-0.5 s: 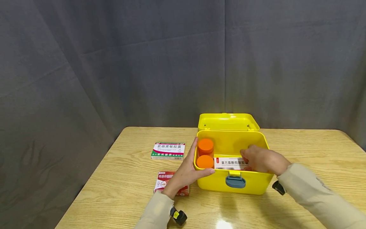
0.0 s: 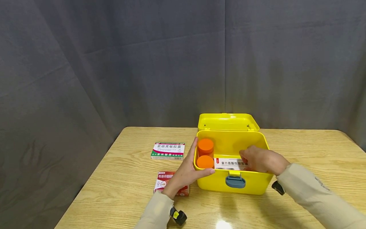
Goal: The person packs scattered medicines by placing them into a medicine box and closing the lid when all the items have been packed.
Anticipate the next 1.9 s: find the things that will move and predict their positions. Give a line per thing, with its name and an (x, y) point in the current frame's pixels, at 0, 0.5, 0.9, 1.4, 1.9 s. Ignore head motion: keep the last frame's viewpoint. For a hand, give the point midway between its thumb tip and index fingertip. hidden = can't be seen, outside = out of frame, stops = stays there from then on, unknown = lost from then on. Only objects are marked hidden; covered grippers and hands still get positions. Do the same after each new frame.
left hand: (204, 149) (204, 149) (204, 149) (204, 149) (199, 142)
right hand: (241, 165) (240, 165) (239, 165) (236, 161) (236, 143)

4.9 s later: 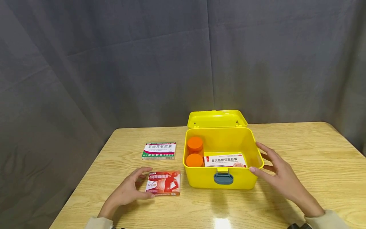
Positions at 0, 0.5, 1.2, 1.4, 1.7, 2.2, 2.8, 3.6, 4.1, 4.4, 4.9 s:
red medicine carton: (163, 183) (163, 183) (163, 183) (163, 183) (163, 183) (161, 182) (154, 177) (147, 171) (144, 165) (143, 160) (144, 155)
left hand: (156, 177) (158, 178) (157, 180) (157, 180) (157, 180) (154, 180) (148, 176) (140, 170) (137, 165) (135, 161) (136, 155)

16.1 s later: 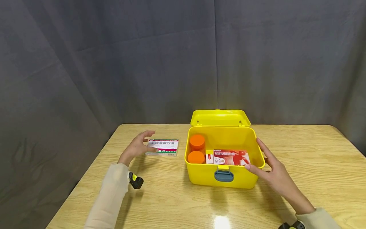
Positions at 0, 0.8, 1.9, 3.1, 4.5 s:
white, green and magenta medicine carton: (162, 148) (162, 148) (163, 148) (159, 142) (156, 120)
left hand: (158, 139) (160, 143) (158, 146) (152, 141) (148, 124)

